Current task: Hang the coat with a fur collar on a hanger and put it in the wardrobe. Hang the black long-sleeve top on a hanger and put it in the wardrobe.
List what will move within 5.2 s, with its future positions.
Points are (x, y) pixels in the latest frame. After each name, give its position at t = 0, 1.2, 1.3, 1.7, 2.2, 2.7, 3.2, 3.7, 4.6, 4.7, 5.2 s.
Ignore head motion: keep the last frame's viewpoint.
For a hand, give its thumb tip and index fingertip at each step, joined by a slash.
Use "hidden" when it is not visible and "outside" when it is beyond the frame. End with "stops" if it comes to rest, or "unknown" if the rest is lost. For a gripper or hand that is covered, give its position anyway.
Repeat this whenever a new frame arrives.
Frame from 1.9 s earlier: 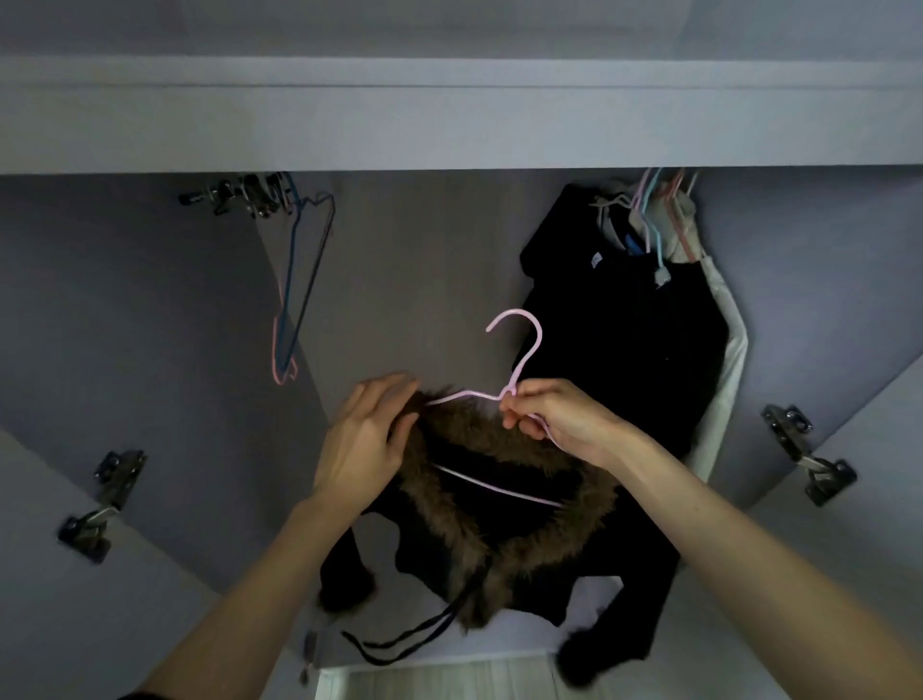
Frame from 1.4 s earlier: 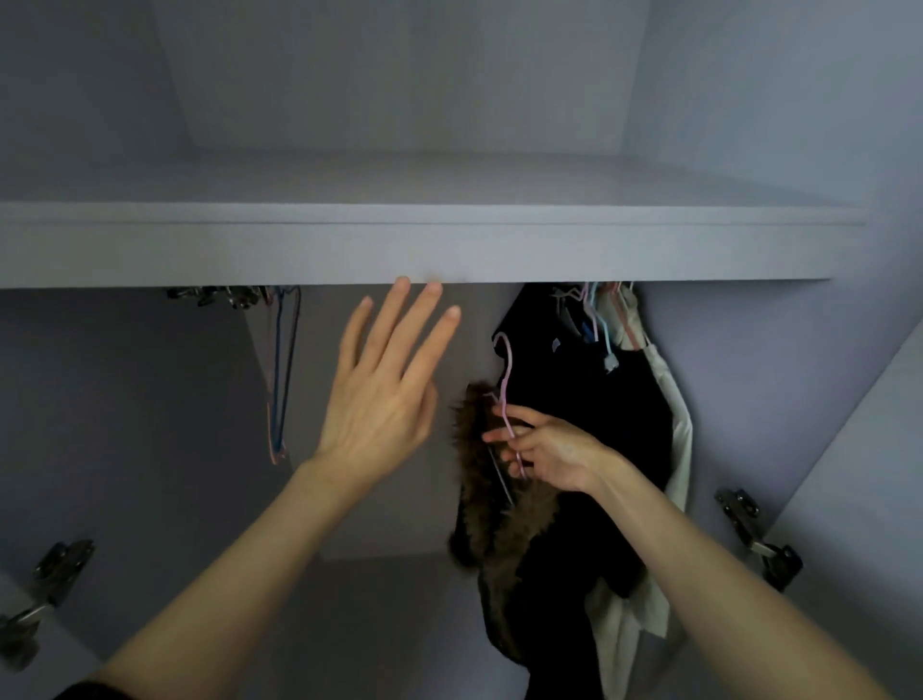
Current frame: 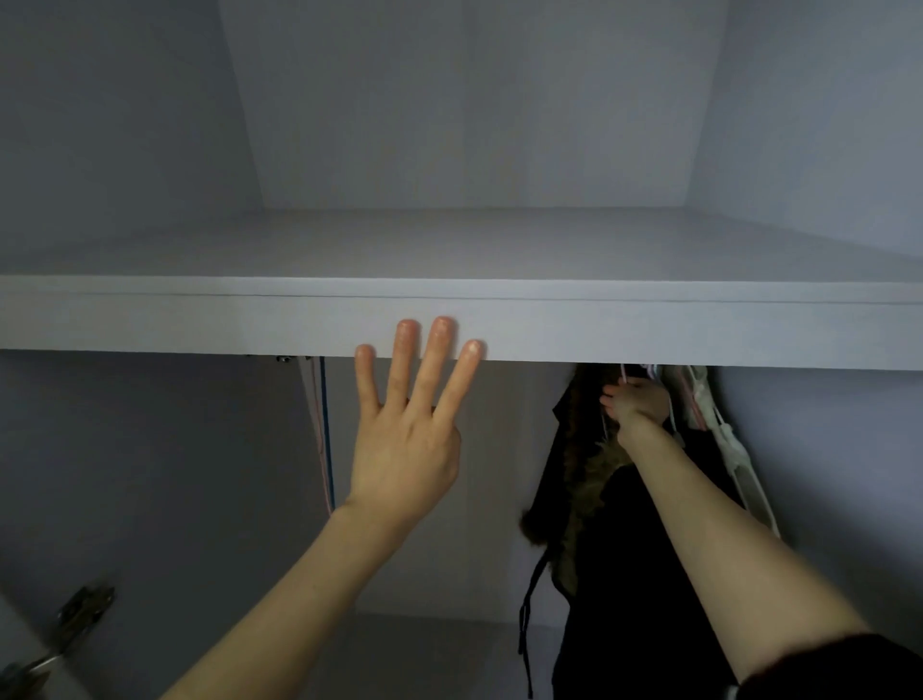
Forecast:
black coat with fur collar: (613, 563) (592, 492) stops

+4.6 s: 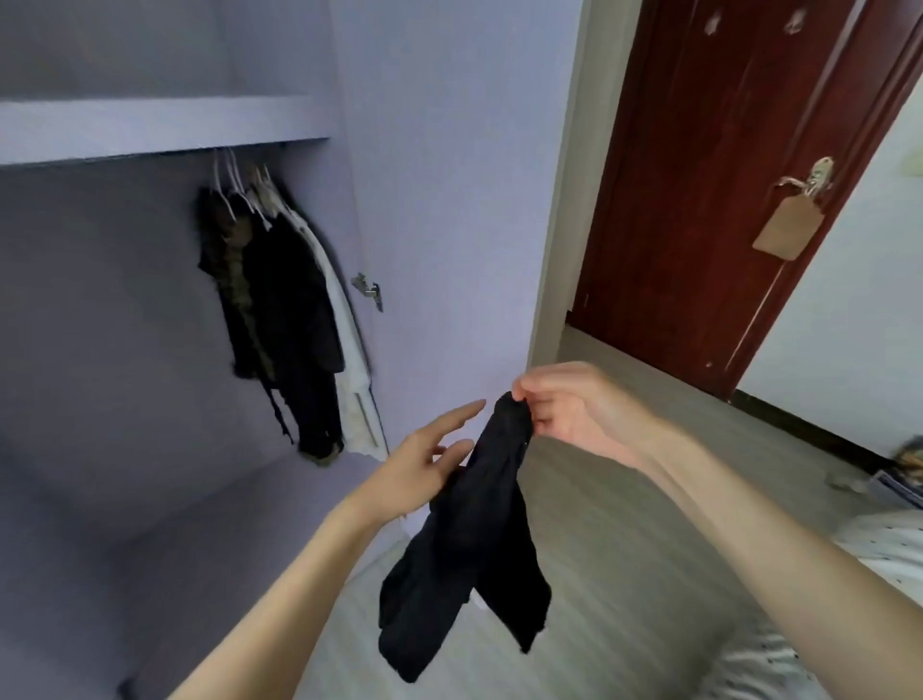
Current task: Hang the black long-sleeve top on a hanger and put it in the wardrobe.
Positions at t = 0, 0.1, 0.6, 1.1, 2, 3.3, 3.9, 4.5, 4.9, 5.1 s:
black long-sleeve top: (469, 534) (424, 534) (363, 491) (374, 453) (247, 451) (0, 467) outside (55, 482) (103, 510) (145, 515)
blue hanger: hidden outside outside outside outside outside outside (20, 267) (178, 328) (221, 328)
left hand: (473, 437)/(492, 399) (459, 439)/(482, 431) (352, 400)/(334, 398) (319, 388)/(317, 403) (13, 412)/(26, 394) outside outside outside (28, 421)/(27, 419) (70, 414)/(72, 411)
right hand: (510, 394)/(510, 404) (465, 406)/(473, 401) (378, 329)/(363, 330) (306, 308)/(284, 309) (314, 286)/(289, 294) outside outside (53, 302)/(42, 289) (200, 342)/(211, 352) (227, 327)/(240, 338)

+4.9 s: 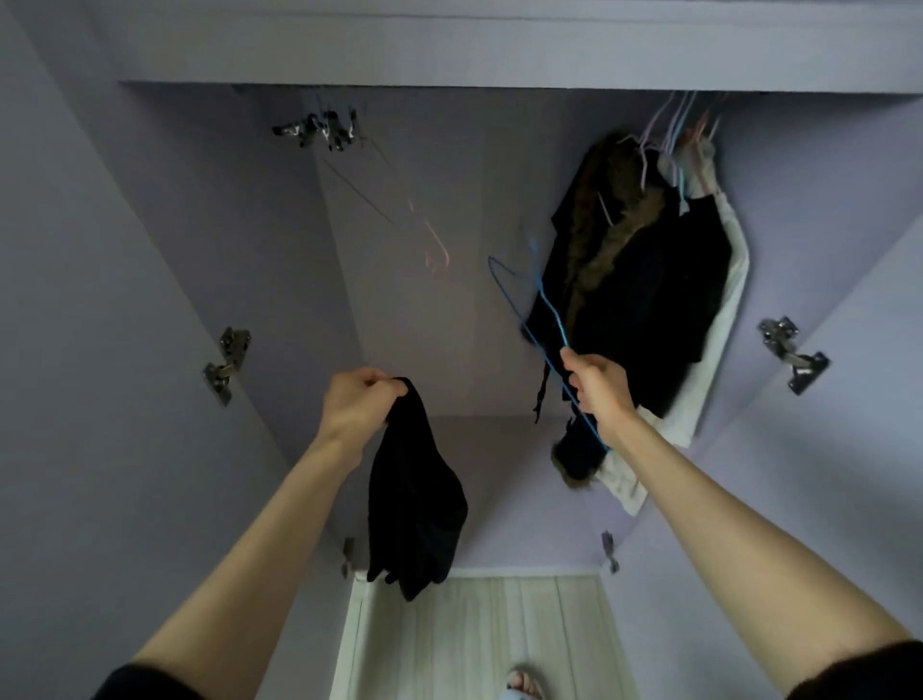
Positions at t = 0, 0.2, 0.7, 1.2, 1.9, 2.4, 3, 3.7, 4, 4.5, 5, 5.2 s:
black long-sleeve top: (414, 498) (443, 526) (504, 531) (500, 457) (516, 471) (508, 476) (498, 468) (496, 462) (528, 464) (598, 452) (576, 339) (588, 310)
blue hanger: (548, 325) (601, 351) (616, 339) (563, 383) (566, 366) (546, 365) (501, 337) (532, 333) (553, 327) (585, 314) (606, 204) (612, 173)
left hand: (398, 385)/(400, 389) (430, 394)/(434, 396) (468, 388)/(475, 391) (422, 354)/(436, 347) (371, 378)/(376, 368) (447, 359)/(457, 355) (398, 352)/(408, 359) (427, 349)/(437, 345) (441, 339)/(447, 322) (486, 306)/(491, 262) (548, 169)/(577, 91) (521, 150)/(572, 61)
right hand: (564, 352)/(571, 372) (611, 357)/(619, 378) (647, 337)/(652, 378) (587, 351)/(603, 387) (577, 318)/(618, 352) (526, 334)/(563, 366) (596, 359)/(584, 344) (581, 329)/(578, 310) (580, 312)/(577, 330) (609, 324)/(585, 324) (611, 228)/(592, 224) (616, 199)/(599, 195)

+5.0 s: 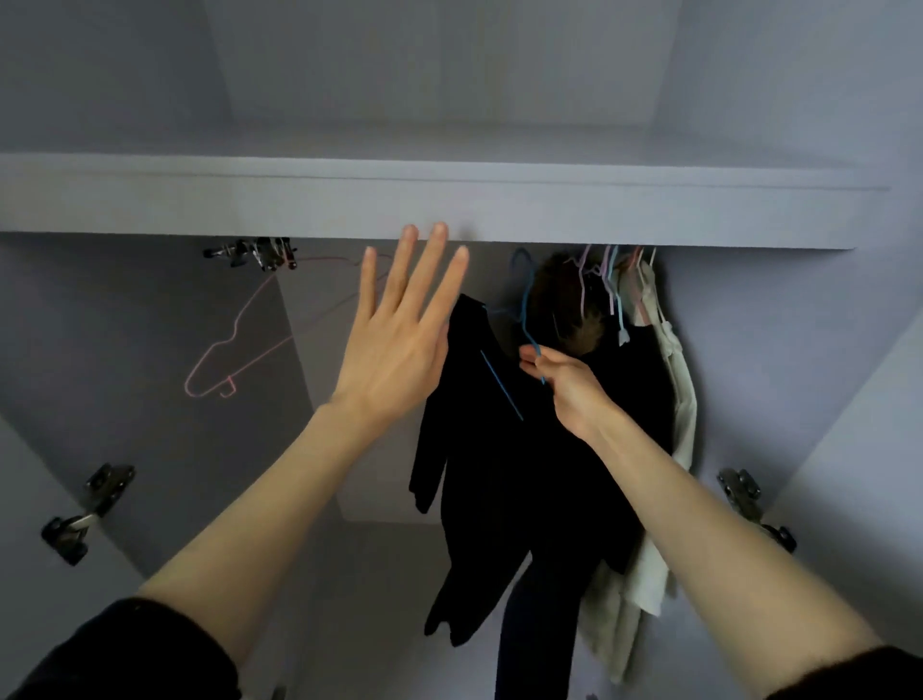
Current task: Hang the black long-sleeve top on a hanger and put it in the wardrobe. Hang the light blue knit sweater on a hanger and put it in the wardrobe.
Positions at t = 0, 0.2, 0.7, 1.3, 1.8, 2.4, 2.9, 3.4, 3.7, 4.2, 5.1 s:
black long-sleeve top: (498, 483) (497, 422) (502, 370) (500, 360) outside stops
blue hanger: (519, 339) (529, 305) (569, 300) (566, 288) (589, 297) stops
left hand: (428, 316)/(447, 244) (413, 290)/(445, 213) (403, 282)/(447, 212) (398, 282)/(446, 211) (417, 307)/(443, 215) (566, 543)/(582, 494) outside unknown
right hand: (536, 359)/(519, 351) (542, 326)/(528, 320) (570, 309)/(562, 301) (570, 291)/(557, 289) (604, 311)/(596, 305) (675, 565)/(652, 551) outside unknown

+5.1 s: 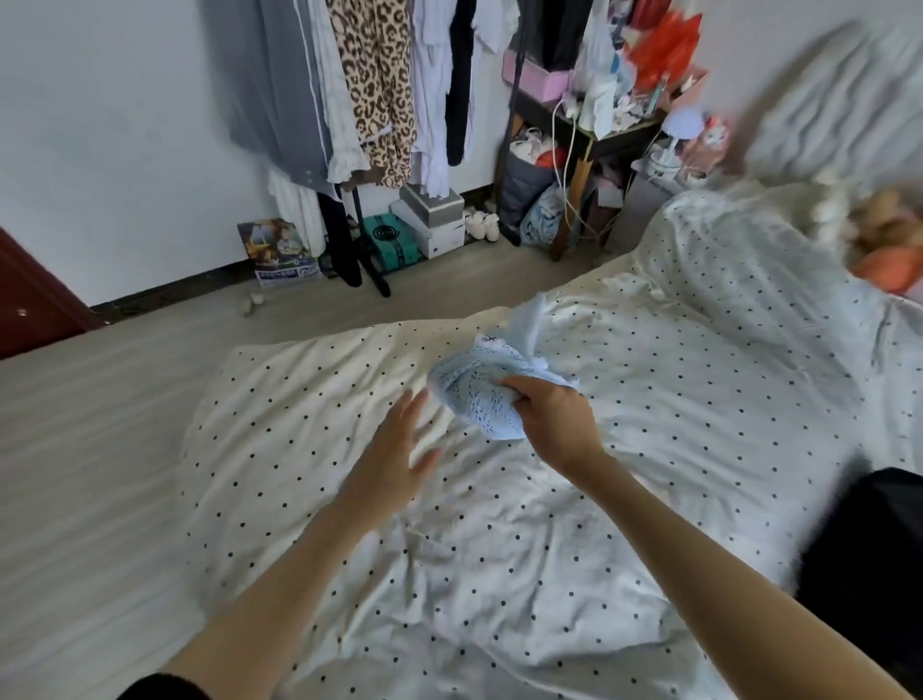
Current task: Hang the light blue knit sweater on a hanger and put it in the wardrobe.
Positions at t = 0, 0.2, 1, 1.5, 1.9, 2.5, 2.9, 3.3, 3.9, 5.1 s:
light blue knit sweater: (493, 382) (413, 479) hidden hidden hidden hidden hidden hidden hidden hidden
left hand: (443, 442)/(426, 381) (381, 514)/(346, 409) unknown
right hand: (523, 397)/(494, 377) (426, 472)/(388, 459) unknown

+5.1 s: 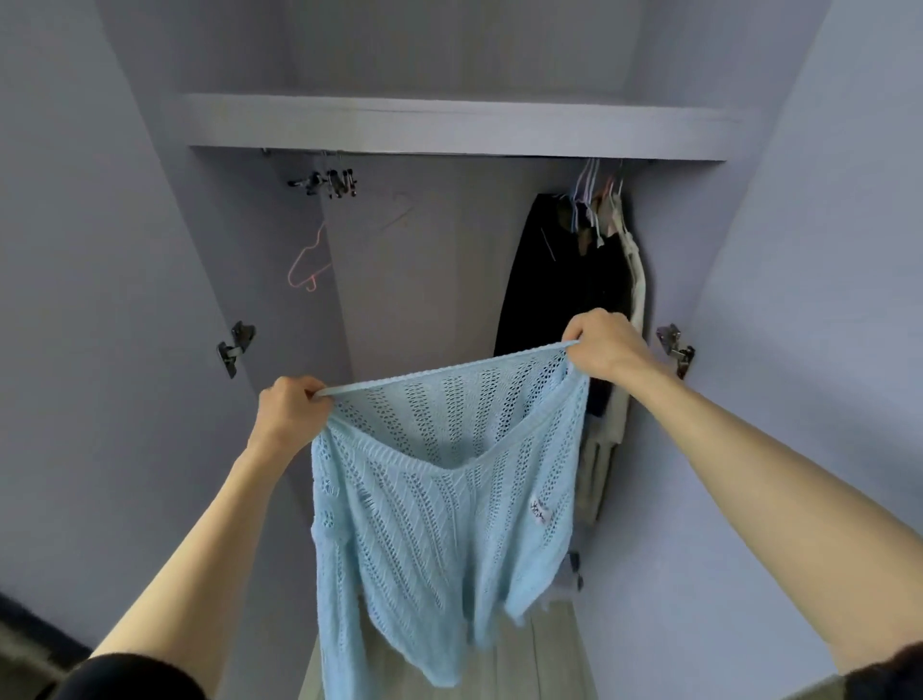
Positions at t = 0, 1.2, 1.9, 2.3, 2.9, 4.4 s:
light blue knit sweater: (447, 512) (324, 354) (299, 357) (303, 365) (334, 387) (370, 405)
salmon pink hanger with metal hook: (339, 235) (339, 235) (325, 225) (350, 218) (424, 285) (472, 349)
left hand: (322, 392)/(331, 397) (291, 289)/(298, 283) (272, 295)/(275, 286) (284, 299)/(287, 291) (331, 314)/(330, 315) (355, 320)/(356, 322)
right hand: (584, 346)/(560, 343) (358, 278)/(354, 286) (315, 231)/(309, 225) (350, 215)/(341, 204) (431, 305)/(420, 292) (500, 322)/(490, 332)

